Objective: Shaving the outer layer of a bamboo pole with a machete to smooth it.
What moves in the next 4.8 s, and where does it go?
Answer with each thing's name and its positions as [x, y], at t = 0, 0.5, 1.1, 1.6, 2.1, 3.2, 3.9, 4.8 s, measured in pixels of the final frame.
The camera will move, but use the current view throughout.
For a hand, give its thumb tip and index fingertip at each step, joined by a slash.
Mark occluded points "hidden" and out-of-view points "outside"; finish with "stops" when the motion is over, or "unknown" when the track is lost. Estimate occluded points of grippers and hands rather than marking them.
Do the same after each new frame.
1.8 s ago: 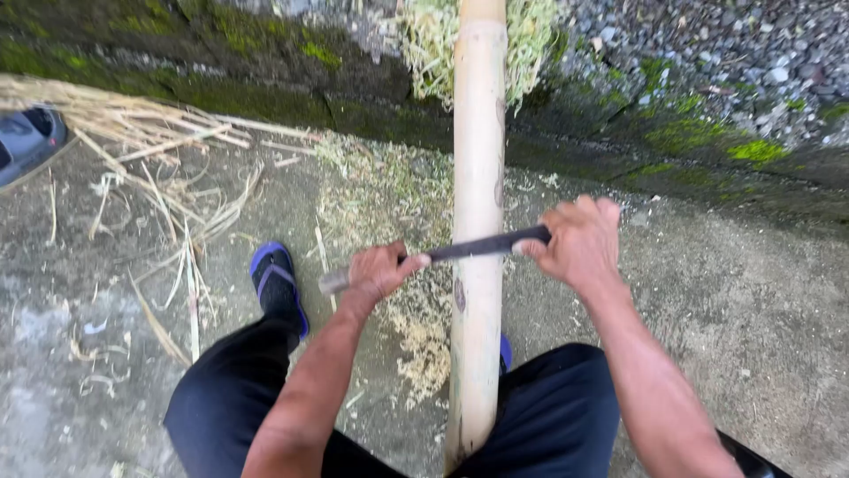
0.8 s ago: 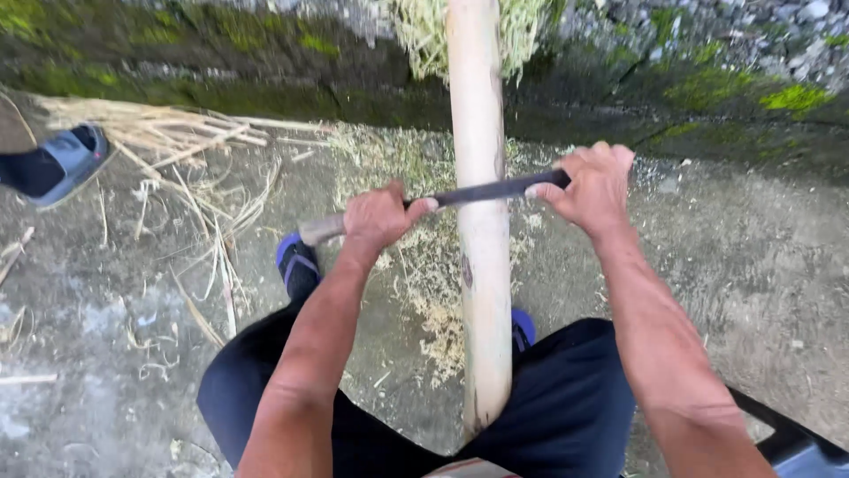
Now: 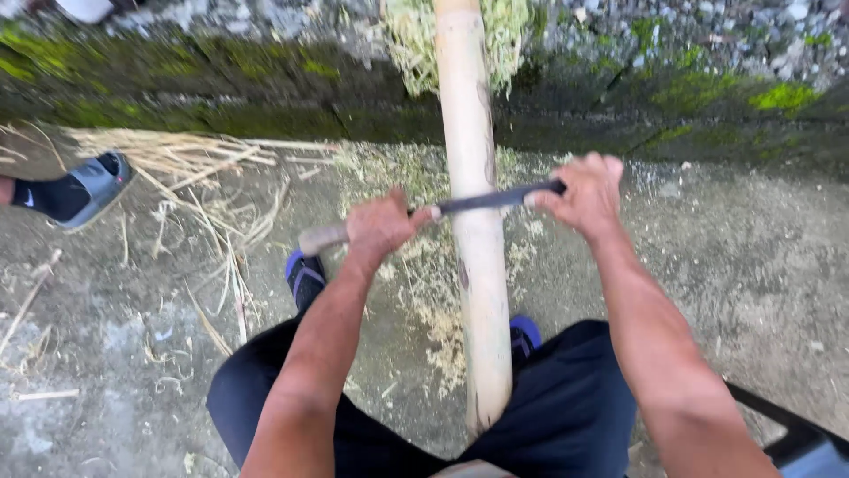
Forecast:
machete with wooden handle: [459, 204] [464, 230] [465, 259] [474, 261] [475, 242] [493, 242] [470, 251] [342, 224]
left hand: [440, 228]/[402, 237] [439, 237]/[407, 240] [441, 283]/[415, 280] [420, 282]/[402, 276] [412, 251]/[407, 246] [433, 254]/[424, 254] [418, 251]/[408, 244] [377, 306]/[378, 303]
right hand: [532, 217]/[558, 210] [523, 226]/[551, 212] [528, 261]/[555, 247] [553, 254]/[557, 223] [564, 200]/[569, 202] [570, 200]/[577, 209] [564, 230]/[564, 222] [465, 304]/[474, 305]

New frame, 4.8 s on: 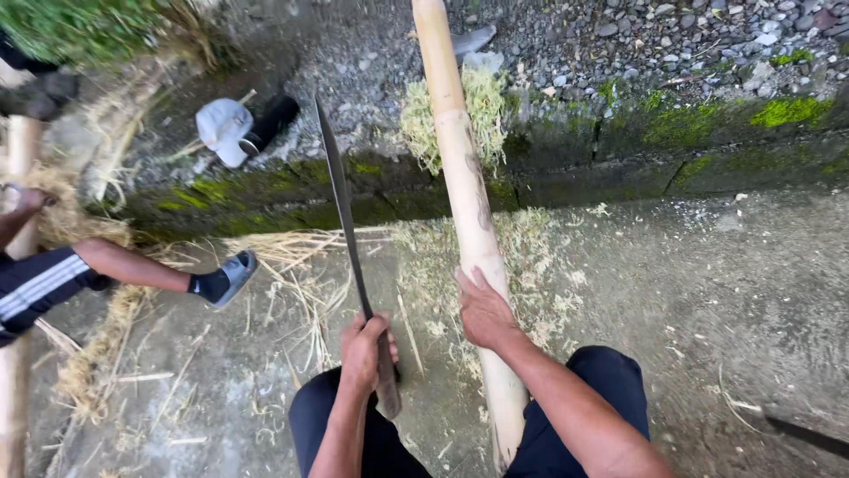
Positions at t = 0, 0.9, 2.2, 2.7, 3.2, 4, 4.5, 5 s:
machete with wooden handle: [354, 259] [390, 259] [385, 224] [395, 263] [404, 232] [412, 209] [464, 240] [458, 265]
pale bamboo pole: [475, 232] [471, 233] [498, 201] [494, 208] [487, 179] [493, 200] [500, 221] [500, 221]
left hand: [384, 320]/[386, 320] [411, 271]/[416, 280] [413, 254]/[419, 254] [420, 284]/[422, 285] [434, 257]/[440, 259] [439, 248]/[444, 248] [433, 285]/[434, 283] [426, 292]/[421, 288]
right hand: [471, 326]/[482, 328] [464, 288]/[498, 249] [488, 252]/[495, 247] [480, 259]/[487, 252] [473, 221]/[467, 225] [468, 233]/[483, 216] [502, 205]/[504, 163] [524, 227]/[514, 209]

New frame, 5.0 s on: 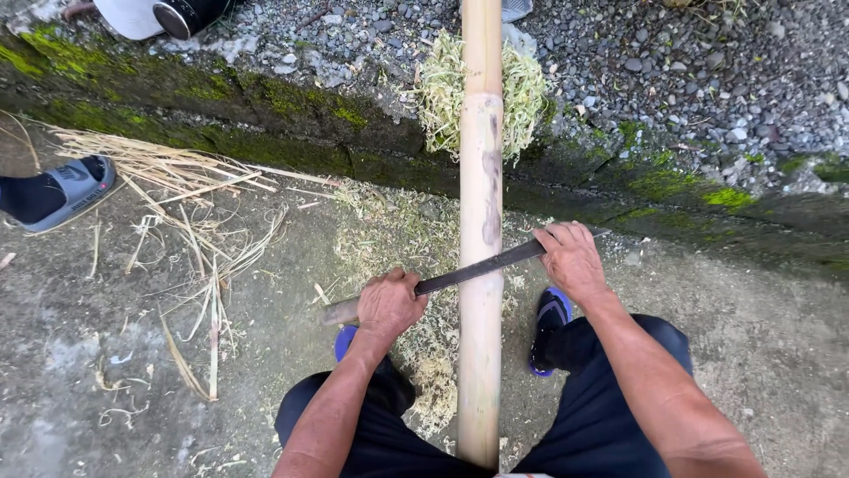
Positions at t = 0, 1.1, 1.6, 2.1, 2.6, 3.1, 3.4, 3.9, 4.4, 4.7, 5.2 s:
machete with wooden handle: [462, 275] [466, 108] [451, 161] [454, 145] [449, 122] [454, 127] [454, 151] [441, 118] [412, 129] [400, 124] [395, 113]
left hand: [421, 298]/[413, 290] [452, 118]/[425, 134] [412, 161]/[392, 163] [430, 141]/[398, 147] [411, 119]/[400, 131] [418, 139]/[402, 141] [412, 159]/[398, 163] [412, 123]/[387, 127] [381, 120]/[360, 130] [378, 109]/[358, 112] [359, 103]/[344, 114]
right hand: [540, 252]/[536, 231] [528, 103]/[544, 99] [535, 158]/[546, 148] [546, 136]/[550, 134] [546, 105]/[548, 108] [539, 108]/[545, 103] [542, 134]/[548, 127] [529, 111]/[532, 107] [511, 141]/[516, 132] [499, 141]/[504, 129] [499, 128]/[503, 124]

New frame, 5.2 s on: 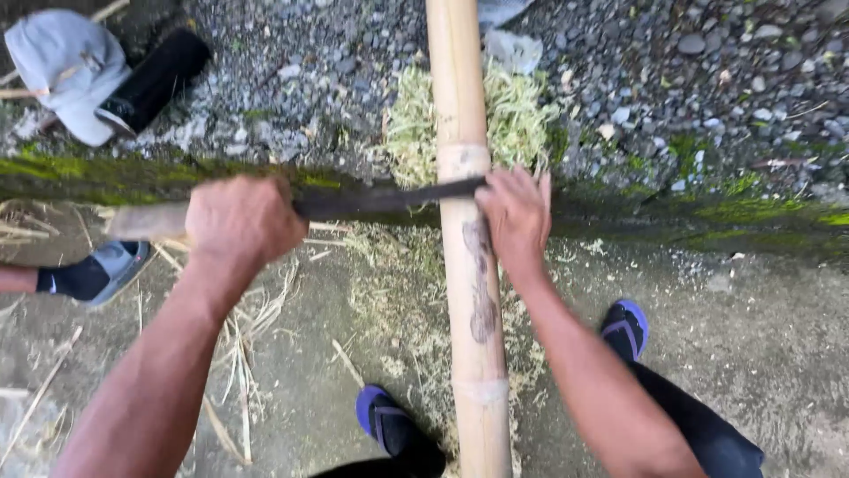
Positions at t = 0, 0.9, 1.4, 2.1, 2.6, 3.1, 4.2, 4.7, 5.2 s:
machete with wooden handle: [332, 204] [341, 203] [350, 213] [357, 194] [353, 176] [387, 204] [413, 232] [409, 204] [412, 201]
left hand: [282, 206]/[266, 223] [293, 206]/[284, 227] [310, 211]/[291, 227] [312, 196]/[298, 213] [307, 183]/[293, 205] [343, 213]/[326, 232] [378, 256]/[364, 255] [381, 224]/[364, 235] [369, 218]/[363, 225]
right hand: [478, 190]/[485, 182] [490, 194]/[494, 187] [493, 196]/[499, 190] [490, 165]/[492, 162] [497, 158]/[496, 155] [493, 163]/[501, 166] [505, 188]/[518, 168] [509, 152]/[526, 145] [503, 143]/[510, 129]

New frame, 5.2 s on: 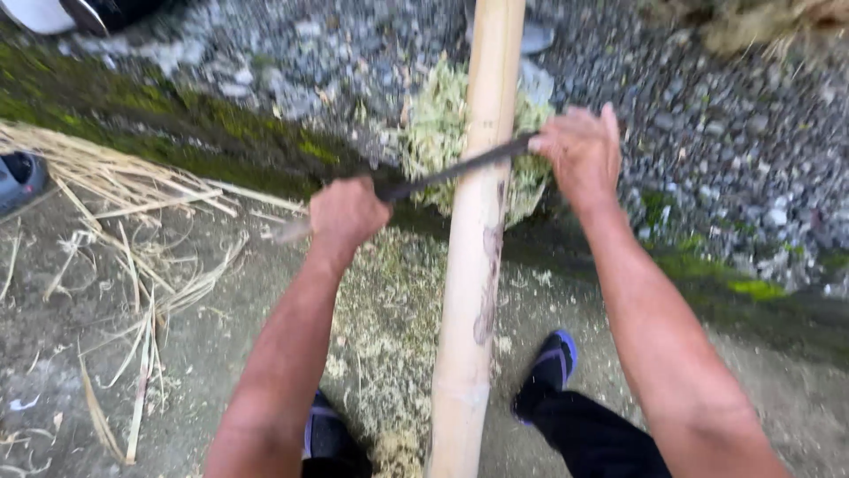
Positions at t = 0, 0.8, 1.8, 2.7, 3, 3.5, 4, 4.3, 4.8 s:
machete with wooden handle: [427, 181] [427, 191] [435, 257] [428, 282] [440, 167] [436, 184] [432, 196] [425, 172] [426, 185]
left hand: [377, 189]/[367, 195] [383, 193]/[365, 200] [384, 260]/[360, 278] [375, 283]/[353, 297] [393, 186]/[383, 189] [379, 223]/[377, 226] [379, 235]/[374, 231] [385, 205]/[372, 206] [388, 202]/[368, 210]
right hand: [533, 145]/[540, 133] [546, 166]/[549, 166] [538, 247]/[548, 236] [521, 279]/[533, 268] [547, 126]/[555, 124] [530, 136]/[536, 128] [516, 152]/[526, 145] [514, 99]/[511, 96] [537, 147]/[544, 138]

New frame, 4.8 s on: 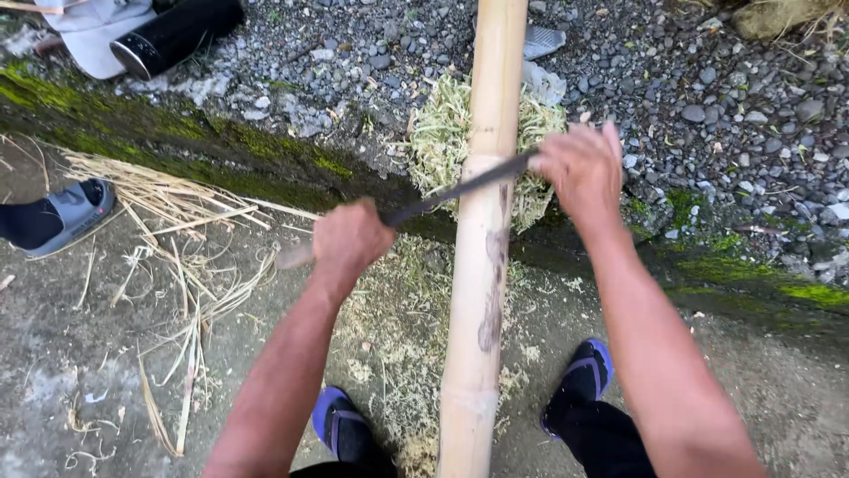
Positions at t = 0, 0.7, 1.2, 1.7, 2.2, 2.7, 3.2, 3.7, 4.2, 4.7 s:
machete with wooden handle: [424, 206] [438, 195] [431, 242] [423, 224] [405, 248] [412, 228] [425, 271] [325, 295] [328, 317] [308, 338]
pale bamboo pole: [482, 250] [482, 250] [482, 250] [482, 250] [482, 250] [482, 250] [482, 250] [482, 250] [482, 250] [472, 348]
left hand: [390, 223]/[371, 232] [398, 218]/[381, 226] [388, 255]/[375, 257] [393, 235]/[373, 255] [366, 257]/[345, 260] [370, 236]/[349, 246] [392, 344]/[370, 343] [367, 391]/[367, 389] [356, 408]/[355, 400] [343, 410]/[342, 412]
right hand: [531, 163]/[539, 154] [543, 161]/[553, 152] [534, 216]/[547, 204] [527, 177]/[535, 172] [523, 235]/[533, 223] [528, 198]/[531, 191] [506, 162]/[514, 118] [456, 279]/[459, 240] outside [481, 353]/[492, 344]

